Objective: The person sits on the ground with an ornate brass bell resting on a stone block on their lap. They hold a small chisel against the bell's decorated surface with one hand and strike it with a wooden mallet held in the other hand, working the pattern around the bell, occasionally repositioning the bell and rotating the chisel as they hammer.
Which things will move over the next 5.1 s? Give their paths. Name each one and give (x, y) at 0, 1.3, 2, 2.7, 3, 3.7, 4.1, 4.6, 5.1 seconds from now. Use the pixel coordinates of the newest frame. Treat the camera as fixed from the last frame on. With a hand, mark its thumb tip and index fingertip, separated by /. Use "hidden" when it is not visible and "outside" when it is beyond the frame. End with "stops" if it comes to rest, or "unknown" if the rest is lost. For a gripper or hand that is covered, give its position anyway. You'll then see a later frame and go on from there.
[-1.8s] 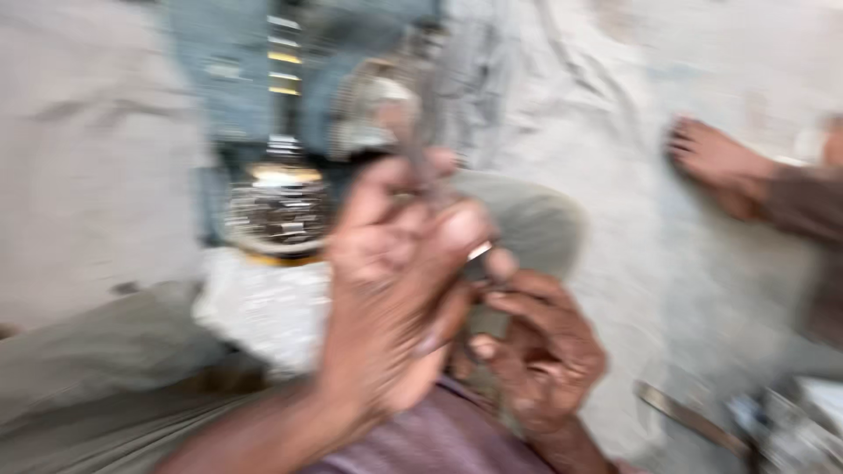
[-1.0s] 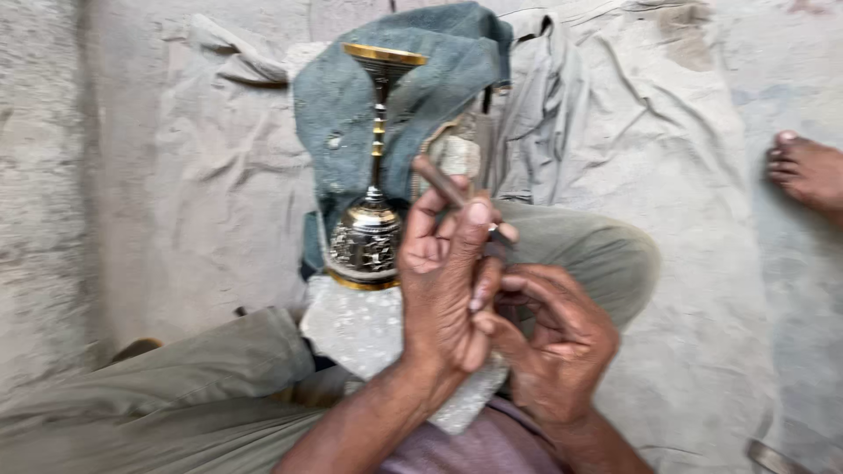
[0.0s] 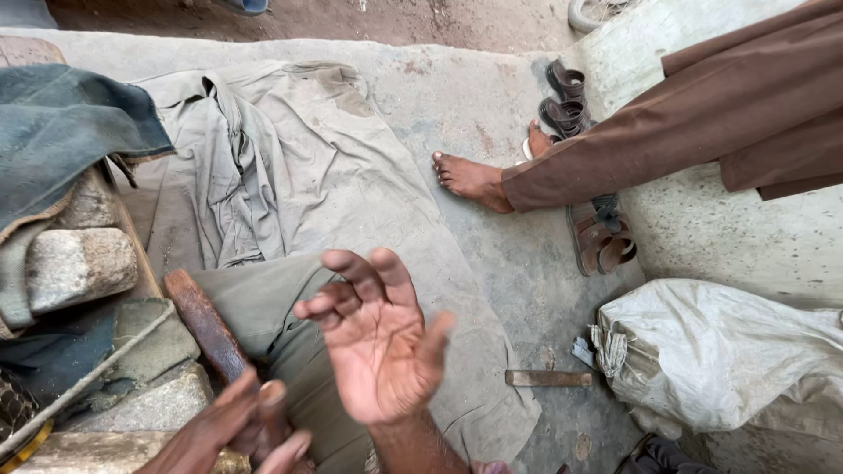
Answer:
dark wooden mallet stick: (221, 349) (214, 332) (274, 255) (122, 217) (89, 163) (163, 200) (149, 208) (211, 224) (148, 242)
left hand: (307, 418)/(283, 360) outside outside outside outside outside outside outside outside
right hand: (440, 310)/(359, 249) (236, 355)/(230, 320) (246, 333)/(248, 282) (250, 260)/(226, 232) (213, 264)/(188, 226) (235, 247)/(220, 218) (222, 258)/(210, 226) (251, 257)/(242, 237) (228, 265)/(221, 225)

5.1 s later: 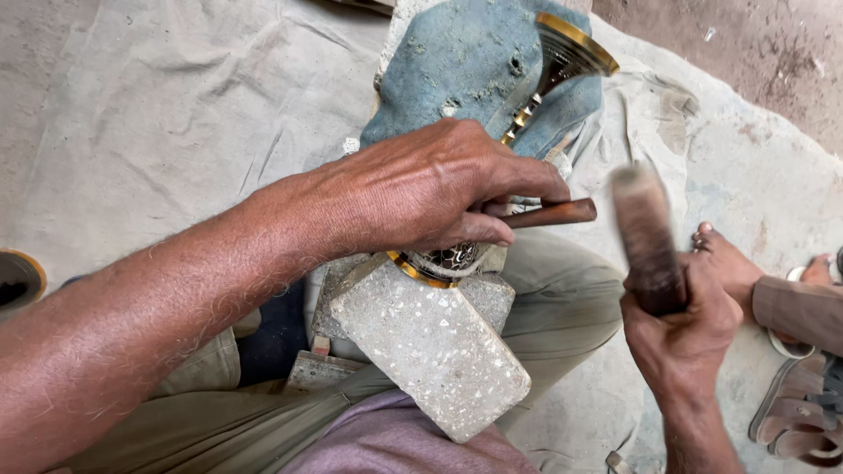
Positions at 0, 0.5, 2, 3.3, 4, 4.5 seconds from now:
small brown-handled chisel: (540, 216) (541, 216) (552, 225) (505, 192) (492, 184) (462, 193)
dark wooden mallet stick: (649, 244) (670, 249) (681, 270) (707, 239) (724, 106) (743, 151)
left hand: (511, 253)/(570, 201) (513, 257)/(581, 199) (509, 255)/(568, 206) (508, 235)/(516, 188) (495, 225)/(494, 170) (477, 233)/(463, 171)
right hand: (634, 275)/(666, 248) (627, 278)/(649, 265) (600, 291)/(625, 283) (649, 290)/(678, 226) (674, 189)/(689, 162) (653, 201)/(673, 187)

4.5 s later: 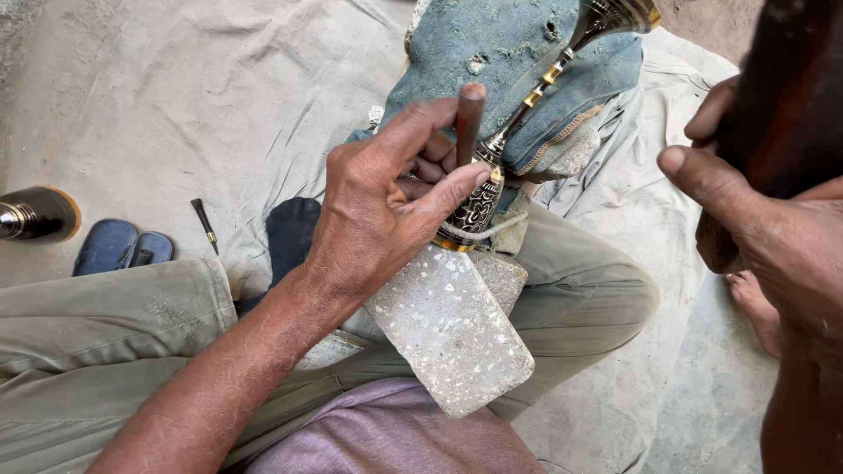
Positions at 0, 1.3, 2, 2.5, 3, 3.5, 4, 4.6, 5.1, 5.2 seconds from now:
small brown-handled chisel: (468, 132) (484, 144) (495, 149) (503, 151) (509, 155) (515, 158) (475, 162) (458, 155) (495, 155) (493, 158)
left hand: (480, 178)/(470, 107) (494, 189)/(476, 124) (497, 190)/(490, 118) (499, 194)/(502, 120) (500, 202)/(515, 115) (501, 205)/(517, 125) (489, 199)/(478, 137) (482, 195)/(453, 152) (499, 201)/(486, 139) (500, 200)/(489, 142)

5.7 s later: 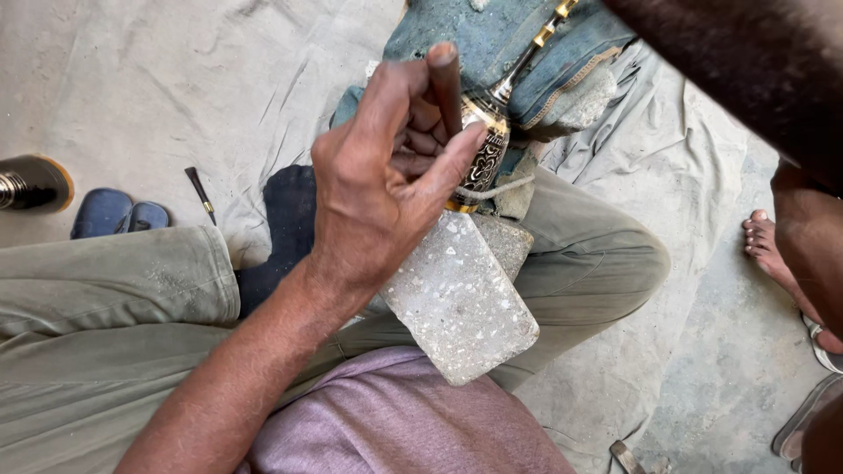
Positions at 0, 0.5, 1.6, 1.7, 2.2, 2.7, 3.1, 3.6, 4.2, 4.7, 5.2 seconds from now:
small brown-handled chisel: (449, 99) (463, 104) (477, 106) (480, 105) (485, 105) (496, 104) (501, 103) (508, 104) (533, 84) (544, 64) (522, 50)
dark wooden mallet stick: hidden hidden hidden hidden hidden hidden hidden hidden hidden (795, 114) (771, 65)
left hand: (480, 132)/(447, 96) (485, 141)/(455, 86) (490, 149)/(468, 81) (490, 151)/(471, 84) (491, 155)/(480, 73) (497, 151)/(488, 76) (494, 151)/(505, 67) (494, 155)/(503, 71) (511, 141)/(537, 44) (519, 123)/(572, 21) (510, 108)/(529, 6)

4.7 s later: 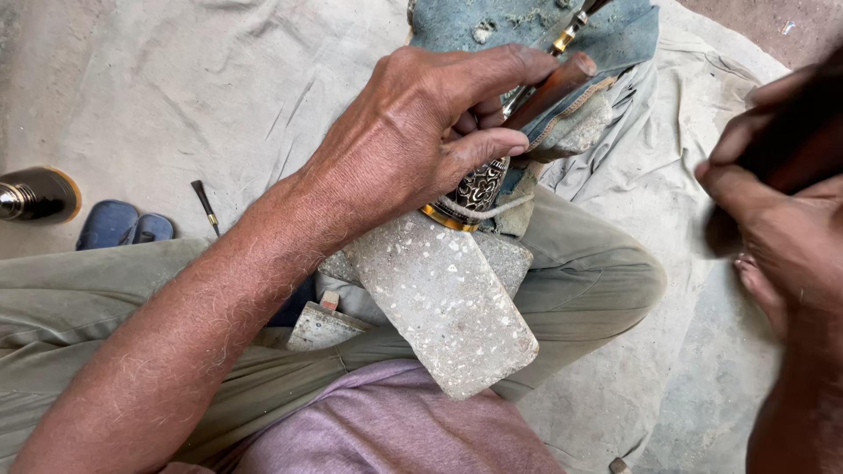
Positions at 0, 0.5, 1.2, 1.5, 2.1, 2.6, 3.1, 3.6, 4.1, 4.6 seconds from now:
small brown-handled chisel: (543, 97) (522, 84) (486, 105) (471, 103) (481, 105) (544, 141) (551, 150) (479, 267) outside outside
dark wooden mallet stick: (784, 145) (760, 98) (729, 37) outside (830, 57) (741, 155) (795, 282) (683, 219) (597, 252) (581, 266)
left hand: (518, 151)/(569, 59) (510, 136)/(529, 44) (490, 156)/(479, 77) (486, 152)/(471, 81) (501, 159)/(491, 59) (522, 192)/(555, 117) (516, 197)/(552, 129) (507, 307)/(528, 256) outside outside
right hand: (700, 170)/(758, 119) (760, 135)/(792, 77) (757, 119)/(772, 104) (765, 105)/(780, 87) (736, 135)/(738, 150) (682, 248)/(722, 193) (709, 266)/(742, 260) (634, 244)/(654, 204) (562, 269)/(591, 236) (553, 274)/(596, 249)

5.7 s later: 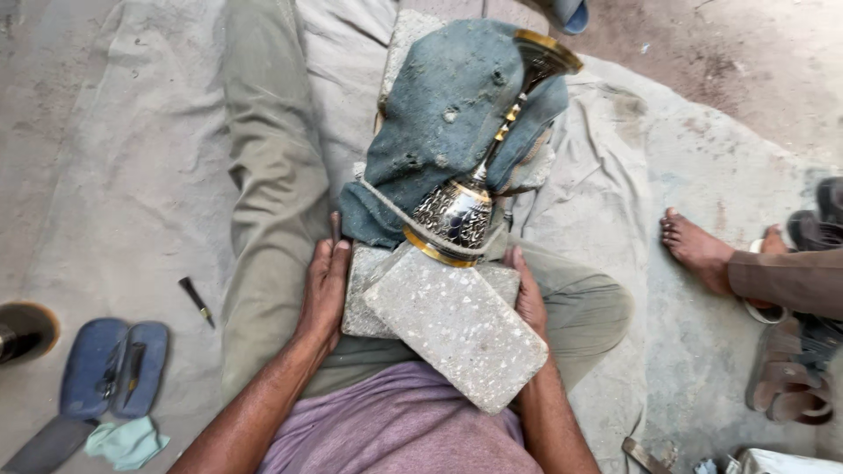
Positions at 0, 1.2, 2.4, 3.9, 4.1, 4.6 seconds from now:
small brown-handled chisel: (336, 229) (422, 295) (312, 247) (467, 238) (480, 246) (486, 246)
dark wooden mallet stick: hidden hidden hidden (683, 259) (698, 271) (621, 224)
ornate brass bell with long stem: (466, 196) (459, 231) (478, 234) stops
left hand: (345, 236)/(355, 245) (410, 297)/(425, 268) (325, 254)/(326, 229) (476, 266)/(482, 213) (481, 273)/(488, 224) (478, 275)/(491, 225)
right hand: (517, 251)/(484, 257) (465, 289)/(479, 259) (481, 285)/(464, 278) (590, 309)/(620, 268) (614, 306)/(635, 273) (641, 290)/(649, 257)

